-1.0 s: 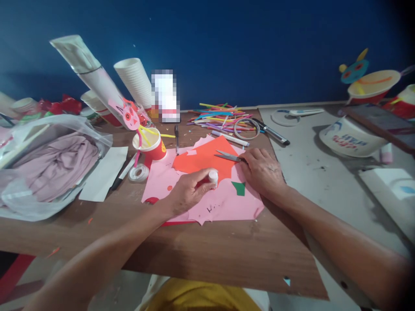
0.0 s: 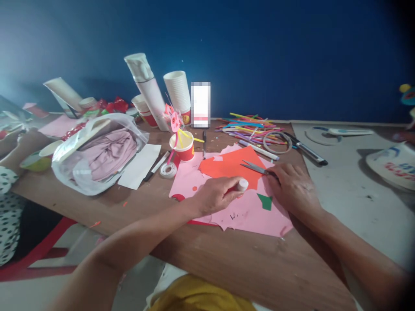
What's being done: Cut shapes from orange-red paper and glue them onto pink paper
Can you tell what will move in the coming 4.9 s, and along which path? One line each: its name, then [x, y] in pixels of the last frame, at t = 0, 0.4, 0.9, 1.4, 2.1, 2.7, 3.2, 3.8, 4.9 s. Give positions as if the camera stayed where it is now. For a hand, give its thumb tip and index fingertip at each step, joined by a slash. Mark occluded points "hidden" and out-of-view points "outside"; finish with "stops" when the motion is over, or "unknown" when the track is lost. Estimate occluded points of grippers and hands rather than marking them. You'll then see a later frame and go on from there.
black-handled scissors: [265, 172] [275, 167] [265, 157] [278, 162] [315, 175] stops
clear pen with black grip: [205, 143] [205, 143] [205, 143] [203, 144] [247, 122] [261, 135] [256, 137] [259, 140] [375, 66]
left hand: [243, 194]/[243, 190] [242, 194]/[242, 192] [241, 193]/[243, 191] [239, 192]/[236, 194] [240, 191]/[240, 191] [242, 192]/[245, 180] [240, 190]/[245, 185] [231, 190]/[241, 174] [214, 168]/[220, 162]
right hand: [270, 176]/[269, 171] [280, 170]/[279, 167] [267, 158]/[264, 156] [205, 140]/[202, 141] [250, 134]/[242, 134] [259, 144]/[254, 144] [255, 146]/[251, 147] [256, 149]/[252, 147] [365, 69]/[345, 92]

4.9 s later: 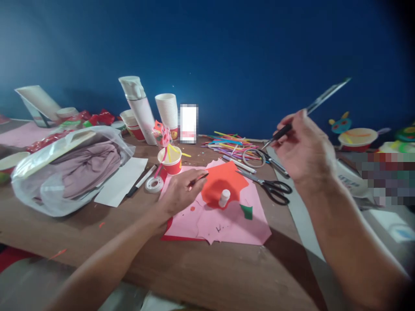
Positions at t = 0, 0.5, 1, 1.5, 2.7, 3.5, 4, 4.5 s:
clear pen with black grip: [307, 111] [276, 145] [260, 181] [259, 181] [238, 172] [223, 174] [227, 172] [243, 178]
pen cap: [198, 180] [194, 185] [191, 189] [188, 193] stops
left hand: [203, 181]/[207, 175] [210, 194]/[209, 181] [231, 202]/[231, 203] stops
right hand: [303, 112]/[294, 125] [265, 138]/[262, 146] [247, 177]/[243, 181] [245, 178]/[241, 181] [224, 182]/[227, 188] [217, 186]/[223, 190] [221, 183]/[229, 189] [232, 184]/[234, 192]

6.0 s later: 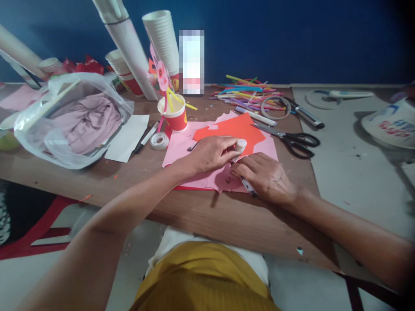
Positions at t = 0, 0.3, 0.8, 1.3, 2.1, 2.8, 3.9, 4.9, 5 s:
white glue stick: [240, 147] [240, 147] [240, 147] [238, 147] [221, 143] [226, 148] stops
clear pen with black grip: [244, 181] [243, 180] [272, 169] [285, 142] [265, 151] [266, 153] [262, 156] [260, 149] [260, 149]
left hand: [242, 153]/[233, 155] [241, 153]/[234, 155] [242, 153]/[236, 156] [240, 151]/[238, 158] [224, 146]/[226, 152] [228, 152]/[227, 155] stops
right hand: [240, 170]/[236, 172] [239, 169]/[234, 172] [251, 168]/[248, 167] [268, 138]/[261, 132] [256, 148]/[250, 139] [256, 148]/[251, 140] [244, 158]/[243, 159] [243, 154]/[240, 156] [243, 153]/[240, 155]

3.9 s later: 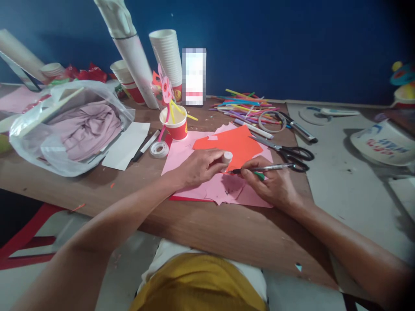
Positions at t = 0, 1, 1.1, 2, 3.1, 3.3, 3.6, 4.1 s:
clear pen with black grip: [261, 169] [259, 162] [259, 163] [248, 135] [213, 133] [212, 133] [265, 118] [249, 189]
right hand: [244, 171]/[242, 172] [242, 166]/[240, 168] [242, 166]/[240, 168] [233, 151]/[236, 160] [212, 155]/[219, 159] [213, 152]/[219, 157] [246, 133]/[245, 136] [234, 187]/[229, 184]

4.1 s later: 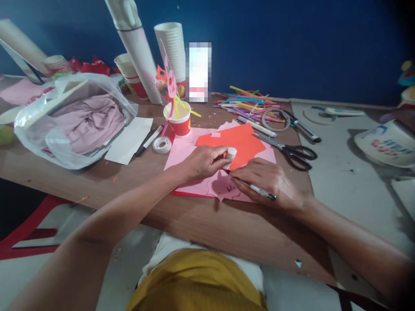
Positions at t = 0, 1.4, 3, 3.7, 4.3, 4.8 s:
white glue stick: [231, 155] [230, 155] [199, 139] [194, 130] [168, 113] [151, 125]
clear pen with black grip: [252, 186] [258, 186] [264, 169] [253, 170] [256, 168] [251, 171]
left hand: [231, 161]/[227, 164] [231, 161]/[228, 163] [201, 144]/[202, 142] [199, 136]/[196, 135] [170, 123]/[172, 113] [157, 128]/[153, 122]
right hand: [237, 183]/[232, 180] [242, 182]/[236, 182] [243, 167]/[240, 163] [243, 166]/[238, 160] [244, 165]/[236, 159] [240, 170]/[233, 164]

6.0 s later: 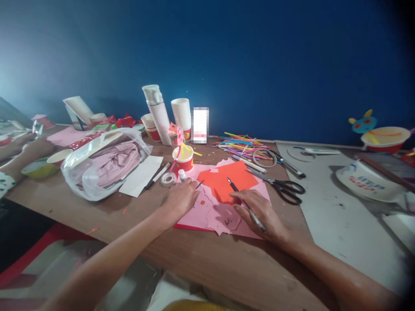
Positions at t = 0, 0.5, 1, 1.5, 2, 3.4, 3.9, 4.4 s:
clear pen with black grip: [246, 206] [258, 199] [256, 188] [247, 195] [244, 195] [213, 150] stops
pen cap: [198, 184] [210, 188] [216, 188] [220, 196] [221, 198] hidden hidden hidden
orange-red paper: [227, 180] [227, 180] [227, 180] [227, 180] [227, 180] [231, 187] [232, 187] [231, 175]
pink paper scrap with pen marks: [226, 216] [245, 220] [244, 220] [244, 220] [244, 220] [244, 220] [230, 223] [216, 213]
left hand: [199, 191]/[199, 188] [209, 193]/[208, 191] [213, 194]/[212, 192] [217, 199]/[215, 196] [220, 199]/[215, 199] [217, 197]/[218, 201] stops
right hand: [236, 205]/[231, 198] [251, 195]/[236, 194] [250, 184]/[248, 190] [240, 190]/[242, 198] [237, 192]/[239, 200] [232, 171]/[231, 169] [232, 176]/[230, 168] [237, 159]/[237, 162]

